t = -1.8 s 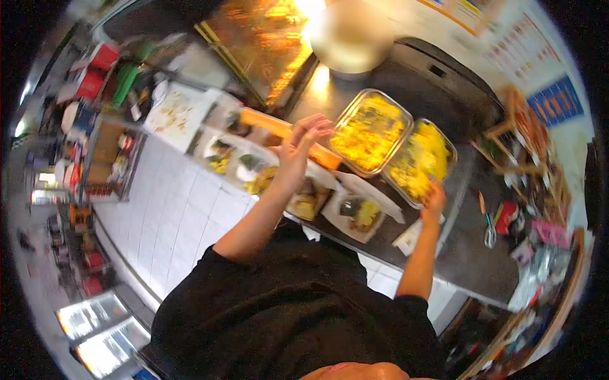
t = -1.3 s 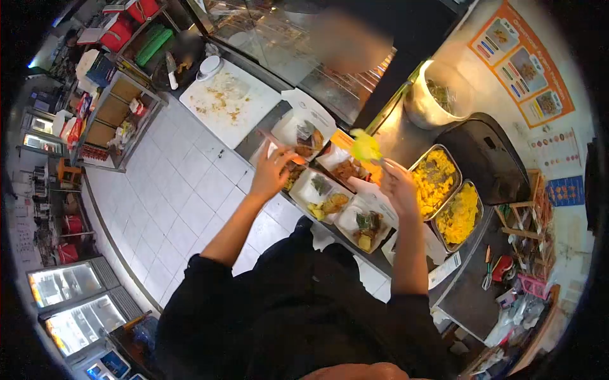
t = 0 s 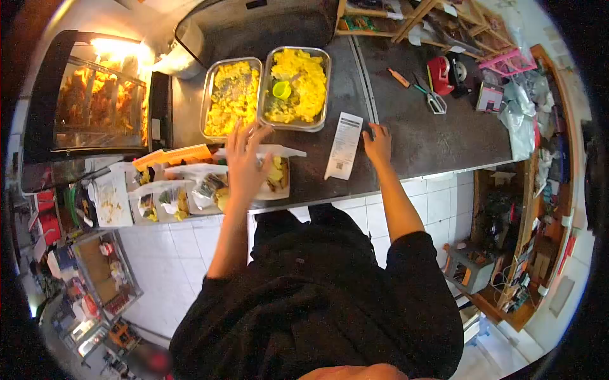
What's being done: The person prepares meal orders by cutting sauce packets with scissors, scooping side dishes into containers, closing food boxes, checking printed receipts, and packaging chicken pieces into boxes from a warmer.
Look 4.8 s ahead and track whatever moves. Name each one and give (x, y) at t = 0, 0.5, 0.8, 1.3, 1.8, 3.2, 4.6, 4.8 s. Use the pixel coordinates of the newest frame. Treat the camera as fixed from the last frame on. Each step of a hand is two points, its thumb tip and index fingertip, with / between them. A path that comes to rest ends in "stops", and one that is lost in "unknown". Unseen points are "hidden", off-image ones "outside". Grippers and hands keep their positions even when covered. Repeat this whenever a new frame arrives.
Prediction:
white printed receipt: (344, 145) (401, 136) (406, 137) stops
orange Mang Katsu meal box: (270, 175) (298, 165) (328, 160) (327, 155) (330, 159) (322, 173) (439, 121) (442, 132)
left hand: (269, 151)/(268, 129) (299, 141)/(298, 134) (321, 152)/(305, 135) (297, 162)/(287, 157) (302, 174)/(293, 161) (330, 185)/(322, 153) (461, 133)/(462, 105) (464, 148)/(458, 120)
right hand: (364, 132)/(371, 124) (406, 116)/(411, 106) (353, 146)/(351, 143) (343, 153)/(345, 141) (349, 163)/(351, 158) (365, 162)/(364, 142) (465, 132)/(467, 136) (462, 141)/(466, 140)

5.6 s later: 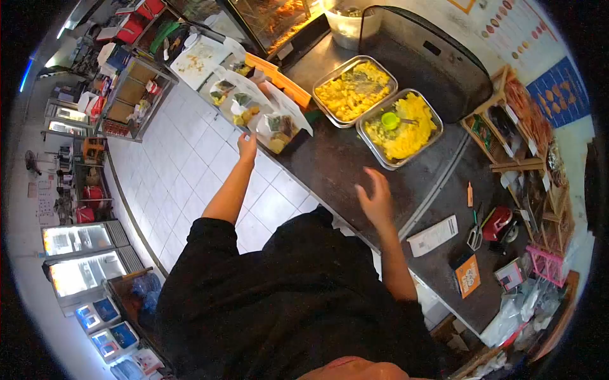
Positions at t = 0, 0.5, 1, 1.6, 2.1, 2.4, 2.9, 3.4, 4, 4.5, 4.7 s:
orange Mang Katsu meal box: (278, 130) (301, 150) (349, 181) (340, 186) (369, 185) (370, 193) (370, 191) (368, 189) (366, 189) (370, 193) (368, 197)
left hand: (255, 134)/(245, 132) (271, 143)/(274, 144) (360, 148)/(355, 152) (341, 183)/(343, 168) (362, 171)/(358, 175) (365, 168)/(362, 169) (365, 166)/(360, 174) (366, 169)/(362, 169) (359, 171)/(357, 169) (353, 174)/(343, 166) (350, 178)/(341, 175)
right hand: (360, 187)/(368, 170) (329, 158)/(318, 142) (365, 198)/(384, 205) (360, 211)/(385, 218) (398, 196)/(400, 201) (399, 198)/(404, 207) (395, 211)/(394, 213) (405, 214)/(399, 212) (402, 214)/(400, 211) (417, 203)/(408, 201) (410, 202)/(401, 209)

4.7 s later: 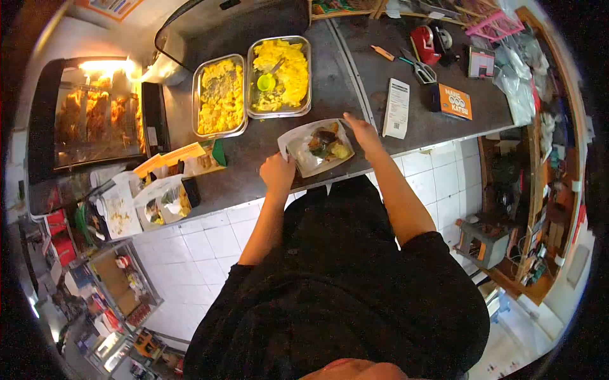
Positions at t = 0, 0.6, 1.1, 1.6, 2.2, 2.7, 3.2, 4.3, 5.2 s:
orange Mang Katsu meal box: (320, 147) (313, 150) (309, 149) (308, 149) (310, 152) (310, 159) (316, 156) (461, 85) (464, 94)
left hand: (289, 156)/(281, 161) (282, 154)/(278, 154) (279, 149)/(274, 144) (265, 140)/(260, 144) (281, 143)/(278, 153) (289, 166)/(276, 150) (305, 173)/(311, 148) (460, 99)/(463, 73) (470, 107)/(469, 86)
right hand: (346, 115)/(349, 126) (342, 123)/(339, 128) (341, 123)/(339, 124) (337, 131)/(339, 128) (329, 136)/(339, 141) (333, 151)/(337, 132) (332, 162)/(314, 165) (462, 55)/(457, 60) (469, 106)/(462, 110)

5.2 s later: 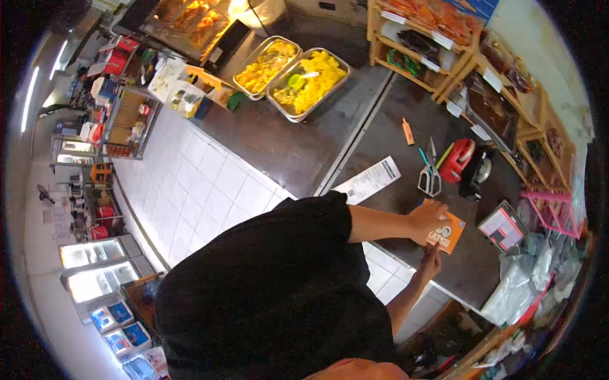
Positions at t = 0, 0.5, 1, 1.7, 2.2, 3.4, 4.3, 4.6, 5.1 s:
orange Mang Katsu meal box: (442, 230) (431, 222) stops
orange Mang Katsu meal box: (191, 103) (191, 103) (189, 106) (216, 127) (233, 127) (224, 129) (294, 145) (300, 139) (360, 145)
left hand: (430, 244)/(449, 225) (331, 172)/(337, 161) (203, 124)/(194, 112) (223, 111)/(224, 103) (232, 123)/(235, 119) (229, 145)/(240, 129) (292, 167)/(289, 141) (299, 164)/(292, 135) (344, 170)/(347, 140)
right hand: (438, 245)/(429, 242) (397, 238)/(395, 245) (221, 124)/(226, 129) (230, 145)/(238, 135) (254, 131)/(266, 133) (250, 151)/(244, 142) (457, 166)/(463, 172) (460, 168)/(454, 170) (453, 177)/(447, 186)

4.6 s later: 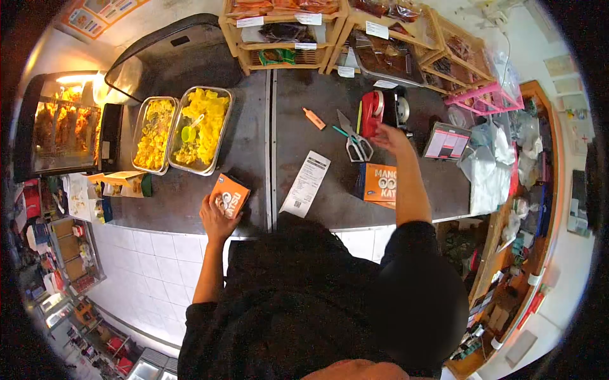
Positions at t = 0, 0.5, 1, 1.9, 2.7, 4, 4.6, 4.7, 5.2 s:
orange Mang Katsu meal box: (226, 198) (278, 176) (402, 187) (386, 185) stops
orange Mang Katsu meal box: (101, 209) (101, 209) (101, 209) (98, 211) (172, 220) (183, 213) (168, 223) (181, 217) (164, 230)
left hand: (239, 212)/(216, 192) (282, 197)/(268, 171) (397, 212)/(410, 179) (107, 215)/(99, 210) (159, 227)/(150, 211) (161, 212)/(166, 218) (165, 234)/(149, 210) (173, 230)/(172, 204) (166, 245)/(158, 225)
right hand: (380, 122)/(375, 125) (382, 142)/(380, 151) (404, 197)/(400, 199) (172, 199)/(181, 207) (179, 229)/(184, 218) (193, 207)/(202, 204) (178, 230)/(165, 211) (194, 227)/(171, 213) (170, 239)/(157, 231)

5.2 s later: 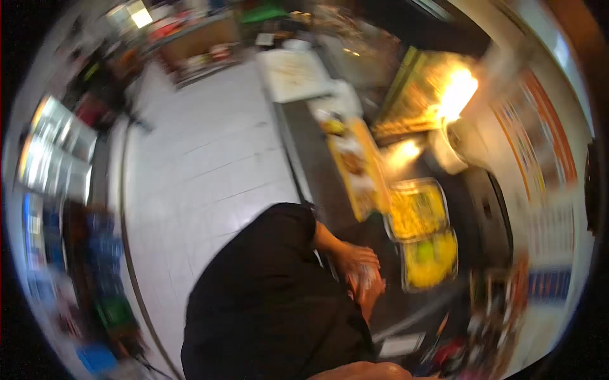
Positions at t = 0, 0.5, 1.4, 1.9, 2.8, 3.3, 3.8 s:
orange Mang Katsu meal box: (363, 279) (387, 312) (384, 323) (385, 310) (390, 318) (407, 335) (428, 348)
scissors with gray handles: (432, 351) (432, 351) (412, 323) (359, 225) (343, 248) (327, 268) hidden
left hand: (349, 286)/(375, 279) (367, 321)/(391, 313) (373, 327)/(391, 317) (377, 310)/(387, 299) (388, 333)/(402, 320) (398, 347)/(415, 334) (417, 357)/(434, 342)
right hand: (357, 290)/(366, 278) (390, 327)/(402, 317) (396, 313)/(411, 303) (339, 242)/(352, 233) (453, 368)/(446, 366) (445, 368)/(443, 365) (463, 369)/(463, 367)

